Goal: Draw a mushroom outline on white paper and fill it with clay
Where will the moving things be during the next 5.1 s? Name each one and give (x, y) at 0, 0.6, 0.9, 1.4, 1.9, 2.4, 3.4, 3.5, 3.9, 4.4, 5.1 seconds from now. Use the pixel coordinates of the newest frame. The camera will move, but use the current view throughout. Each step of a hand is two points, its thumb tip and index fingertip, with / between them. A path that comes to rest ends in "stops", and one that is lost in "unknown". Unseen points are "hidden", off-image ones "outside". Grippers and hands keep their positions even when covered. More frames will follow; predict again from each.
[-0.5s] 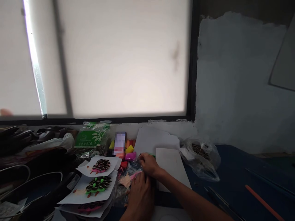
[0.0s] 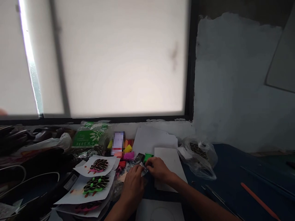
white paper with drawn outline: (160, 211) (160, 211) (160, 211) (177, 211) (171, 216) stops
left hand: (138, 177)/(145, 170) (135, 178)/(141, 169) (155, 196)/(162, 195) (158, 192)/(164, 187) (144, 187)/(152, 184) (154, 201)/(162, 196) (147, 193)/(152, 179) (145, 192)/(151, 179) (140, 194)/(151, 179) (136, 193)/(148, 179) (136, 196)/(150, 190)
right hand: (143, 166)/(143, 163) (152, 179)/(150, 179) (152, 176)/(153, 172) (153, 173)/(154, 168) (153, 174)/(154, 169) (154, 173)/(154, 168) (135, 169)/(136, 164) (137, 169)/(138, 164) (141, 171)/(141, 166) (143, 176)/(144, 172) (143, 180)/(144, 174)

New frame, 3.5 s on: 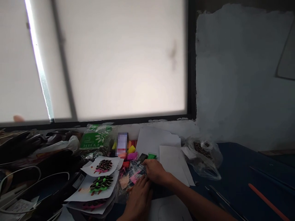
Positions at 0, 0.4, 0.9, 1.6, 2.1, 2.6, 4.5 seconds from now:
clear packet of peach clay: (124, 182) (124, 182) (124, 182) (124, 182) (124, 182) (124, 182) (144, 174)
left hand: (149, 192)/(154, 179) (143, 194)/(154, 179) (139, 192)/(151, 179) (139, 196)/(153, 190) (139, 188)/(149, 182) (140, 188)/(150, 188) (142, 172)/(138, 169)
right hand: (140, 169)/(140, 164) (143, 171)/(144, 166) (146, 176)/(147, 172) (146, 180)/(147, 174) (146, 178)/(147, 174) (146, 178)/(146, 173) (152, 168)/(156, 174)

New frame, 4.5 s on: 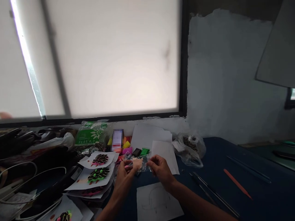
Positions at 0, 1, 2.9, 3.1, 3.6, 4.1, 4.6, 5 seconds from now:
clear packet of peach clay: (138, 164) (137, 175) (138, 182) (137, 182) (137, 180) (137, 181) (138, 183) (138, 179)
left hand: (136, 163)/(133, 161) (140, 168)/(138, 170) (142, 173)/(138, 178) (142, 173)/(136, 179) (138, 169)/(138, 173) (142, 174)/(140, 177) (144, 176)/(140, 174) (143, 171)/(141, 175)
right hand: (145, 159)/(149, 164) (146, 172)/(149, 172) (140, 177)/(138, 179) (139, 180)/(137, 184) (143, 176)/(139, 180) (139, 181)/(136, 186) (140, 182)/(139, 185) (141, 177)/(142, 183)

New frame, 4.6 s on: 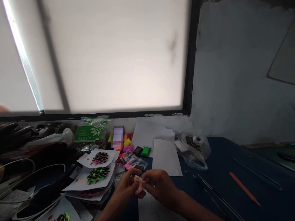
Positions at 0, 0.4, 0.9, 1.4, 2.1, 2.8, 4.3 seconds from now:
clear packet of peach clay: (139, 185) (140, 181) (138, 179) (136, 178) (132, 173) (141, 181) hidden
small piece of peach clay: hidden hidden hidden hidden (147, 168) hidden (150, 189)
left hand: (146, 178)/(141, 174) (145, 174)/(143, 177) (145, 172)/(143, 174) (144, 175)/(133, 180) (142, 170)/(135, 174) (152, 178)/(148, 183) (152, 182)/(148, 184)
right hand: (141, 184)/(140, 186) (143, 178)/(143, 185) (142, 178)/(142, 185) (142, 181)/(138, 188) (145, 168)/(146, 174) (147, 163)/(149, 170) (150, 188)/(155, 185)

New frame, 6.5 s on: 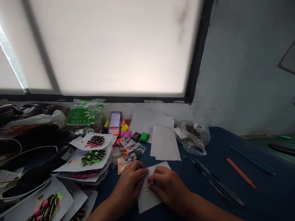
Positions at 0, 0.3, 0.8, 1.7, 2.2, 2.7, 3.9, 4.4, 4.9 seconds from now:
small piece of peach clay: (149, 184) (149, 187) (149, 188) (150, 190) (150, 191) (150, 190) (147, 196) (145, 185) (144, 187)
right hand: (151, 184)/(147, 186) (155, 191)/(148, 190) (155, 195)/(151, 197) (158, 183)/(148, 187) (154, 189)/(149, 192) (158, 189)/(148, 194) (150, 192)/(149, 198) (154, 192)/(142, 190) (149, 197)/(144, 189)

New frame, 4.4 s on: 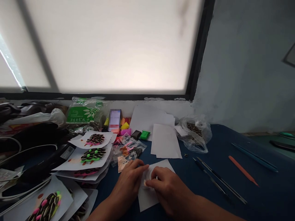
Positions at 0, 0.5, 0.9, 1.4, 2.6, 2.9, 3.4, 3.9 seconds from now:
left hand: (141, 170)/(151, 169) (140, 172)/(151, 168) (141, 173)/(151, 171) (141, 174)/(151, 171) (138, 201)/(149, 185) (138, 201)/(149, 185) (139, 201)/(149, 184) (139, 199)/(151, 183)
right hand: (155, 190)/(143, 188) (150, 194)/(145, 187) (151, 196)/(145, 185) (156, 191)/(144, 186) (154, 198)/(145, 193) (156, 197)/(144, 190) (153, 200)/(145, 193) (153, 200)/(147, 196)

